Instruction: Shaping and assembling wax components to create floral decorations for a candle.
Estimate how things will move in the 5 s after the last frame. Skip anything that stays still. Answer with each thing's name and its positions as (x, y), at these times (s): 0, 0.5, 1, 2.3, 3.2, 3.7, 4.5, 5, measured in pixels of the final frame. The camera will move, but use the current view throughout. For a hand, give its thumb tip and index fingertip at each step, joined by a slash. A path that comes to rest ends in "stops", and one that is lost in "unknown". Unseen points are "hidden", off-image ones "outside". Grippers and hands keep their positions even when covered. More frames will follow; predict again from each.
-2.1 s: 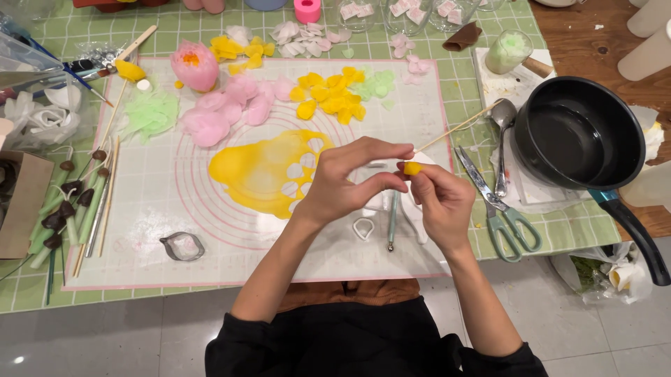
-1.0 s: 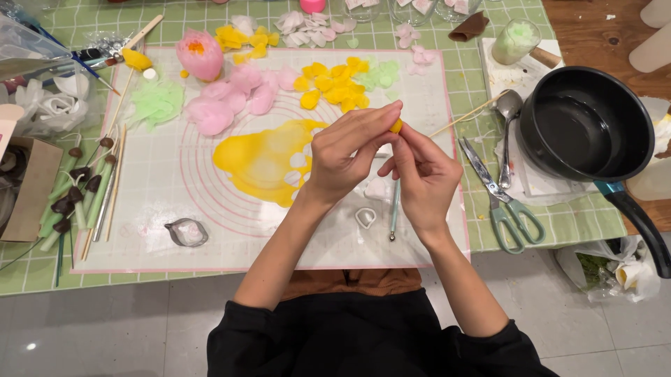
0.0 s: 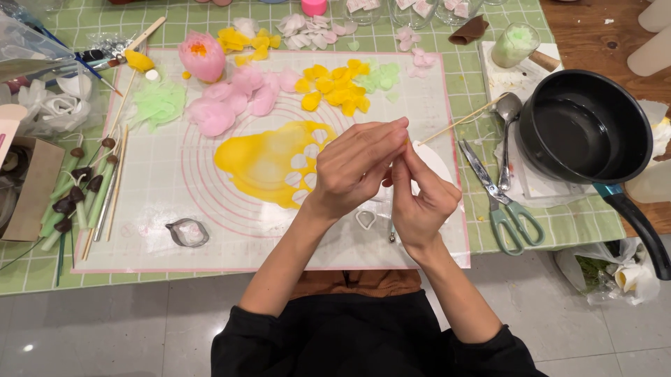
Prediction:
small yellow wax bud: (403, 143) (404, 153) (411, 152) (420, 166) (419, 180) (404, 167) (407, 167) (406, 176)
left hand: (399, 147)/(402, 128) (396, 160)/(405, 134) (400, 158)/(406, 134) (416, 187)/(422, 146) (414, 190)/(419, 169) (401, 180)/(409, 158) (397, 173)/(412, 156) (404, 189)/(418, 162)
right hand: (398, 158)/(403, 137) (400, 162)/(390, 154) (406, 162)/(397, 153) (416, 171)/(405, 170) (435, 174)/(409, 178) (431, 155)/(405, 170) (418, 167)/(398, 176) (417, 174)/(399, 183)

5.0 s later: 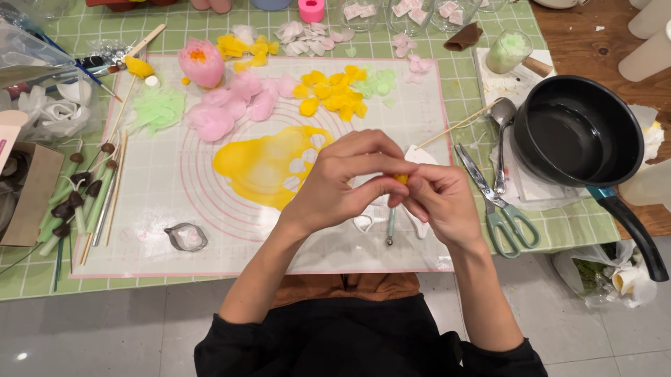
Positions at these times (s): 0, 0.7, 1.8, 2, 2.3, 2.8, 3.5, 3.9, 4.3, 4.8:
small yellow wax bud: (402, 178) (404, 193) (352, 106) (352, 112) (359, 113) (361, 120) (366, 130) (364, 132) (368, 140) (382, 140)
left hand: (399, 191)/(412, 164) (391, 191)/(395, 183) (347, 109)/(352, 99) (347, 115)/(351, 108) (351, 116)/(356, 108) (350, 112)/(357, 106) (359, 133)/(360, 124) (355, 133)/(358, 122) (360, 142)/(367, 130) (368, 146)/(379, 126)
right hand: (413, 176)/(395, 185) (406, 190)/(396, 185) (358, 111)/(351, 113) (360, 115)/(354, 124) (363, 118)/(354, 124) (365, 119)/(358, 119) (371, 133)/(363, 136) (370, 132)/(360, 139) (373, 139)/(368, 152) (387, 145)/(373, 148)

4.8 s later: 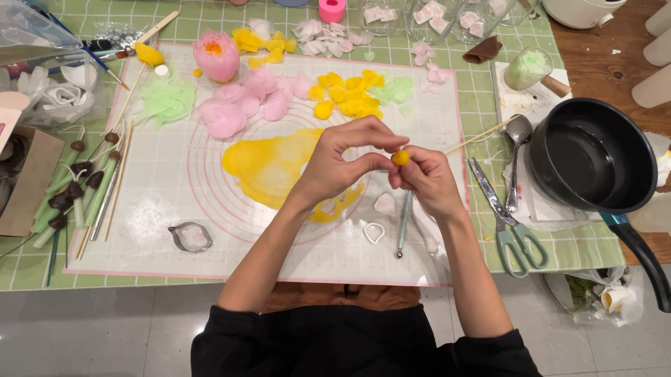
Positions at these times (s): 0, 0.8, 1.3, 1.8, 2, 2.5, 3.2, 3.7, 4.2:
small yellow wax bud: (401, 158) (410, 159) (410, 160) (396, 143) (399, 144) (398, 158) (396, 156) (399, 161) (399, 151)
left hand: (388, 164)/(402, 146) (402, 165)/(406, 151) (405, 169)/(411, 151) (388, 149)/(395, 137) (387, 148)/(401, 135) (387, 162)/(400, 150) (387, 166)/(399, 143) (391, 171)/(400, 157) (393, 159)/(395, 143)
right hand: (404, 162)/(388, 163) (419, 157)/(401, 172) (417, 161)/(397, 171) (405, 148)/(389, 165) (405, 150)/(394, 159) (406, 162)/(397, 181) (402, 165)/(386, 176) (397, 174)/(390, 177) (403, 168)/(400, 149)

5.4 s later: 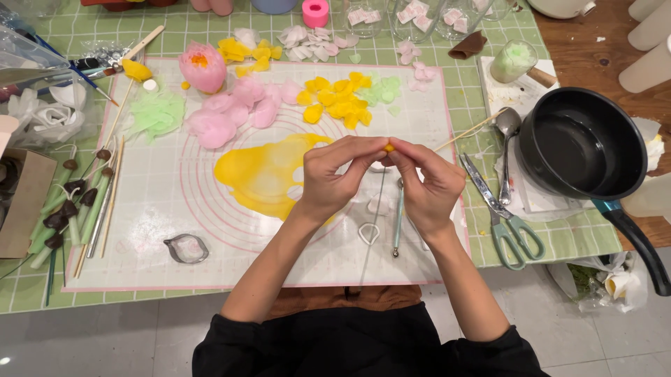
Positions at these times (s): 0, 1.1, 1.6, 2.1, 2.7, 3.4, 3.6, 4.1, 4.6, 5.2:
small yellow wax bud: (389, 148) (392, 150) (391, 155) (389, 156) (387, 148) (385, 146) (380, 140) (377, 144) (378, 127) (377, 129)
thin green floral wire: (377, 209) (359, 200) (341, 209) hidden hidden hidden hidden hidden (406, 183) (413, 194)
left hand: (374, 152)/(383, 140) (380, 156)/(385, 145) (385, 166)/(384, 155) (380, 160)/(388, 145) (378, 152)/(380, 145) (376, 148)/(381, 151) (366, 140)/(375, 141) (365, 143)/(378, 143) (371, 133)/(377, 114) (377, 140)/(378, 121)
right hand: (391, 151)/(392, 138) (401, 155)/(391, 140) (394, 161)/(387, 147) (392, 161)/(395, 147) (386, 155)/(396, 139) (386, 153)/(388, 134) (384, 156)/(387, 125) stops

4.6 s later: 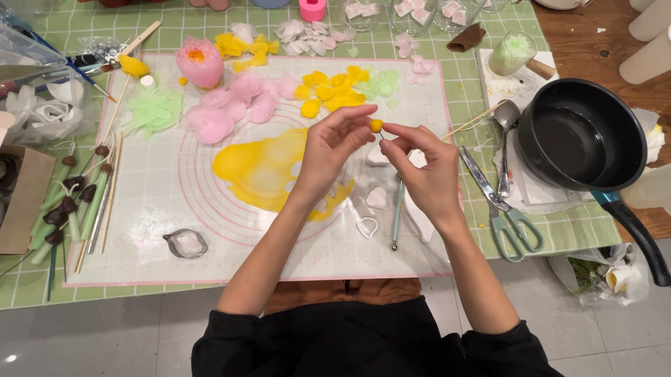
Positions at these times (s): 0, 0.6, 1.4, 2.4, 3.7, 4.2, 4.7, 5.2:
small yellow wax bud: (375, 126) (374, 127) (177, 139) (104, 216) hidden (20, 275) (1, 277) (50, 242)
thin green floral wire: (404, 180) (410, 191) (288, 202) (137, 203) (147, 182) stops
wooden skewer: (86, 241) (86, 241) (86, 241) (86, 241) (86, 241) (59, 237) (23, 232) (56, 130)
left hand: (368, 132)/(375, 112) (375, 138)/(375, 119) (183, 147)/(179, 129) (117, 217)/(102, 214) (80, 263)/(66, 263) (2, 289)/(14, 262) outside (36, 255)/(45, 237)
right hand: (385, 147)/(385, 124) (379, 153)/(381, 125) (251, 175)/(244, 146) (126, 168)/(128, 156) (84, 228)/(90, 235) (76, 248)/(77, 247) (10, 244)/outside (91, 82)/(79, 115)

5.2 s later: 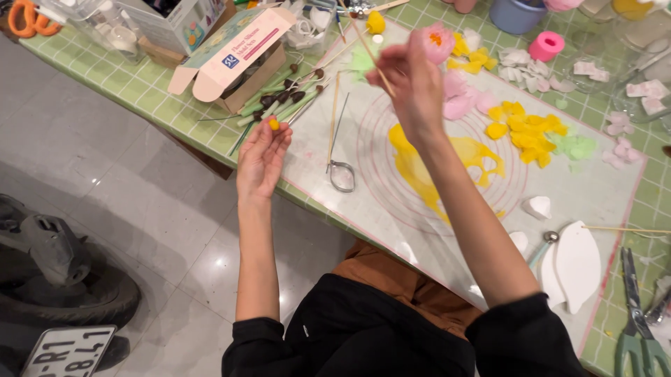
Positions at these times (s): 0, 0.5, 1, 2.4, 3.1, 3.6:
small yellow wax bud: (275, 125) (472, 99) (582, 121) (577, 132) (600, 155) (597, 161)
wooden skewer: (372, 58) (558, 179) (593, 184) (576, 187) (578, 204) (574, 210)
left hand: (265, 127)/(274, 119) (462, 99)/(480, 91) (574, 112)/(591, 119) (570, 131)/(586, 126) (592, 149)/(612, 152) (590, 157)/(603, 157)
right hand: (424, 40)/(391, 56) (548, 215)/(560, 173) (586, 221)/(588, 195) (574, 224)/(575, 201) (577, 245)/(578, 224) (573, 243)/(572, 222)

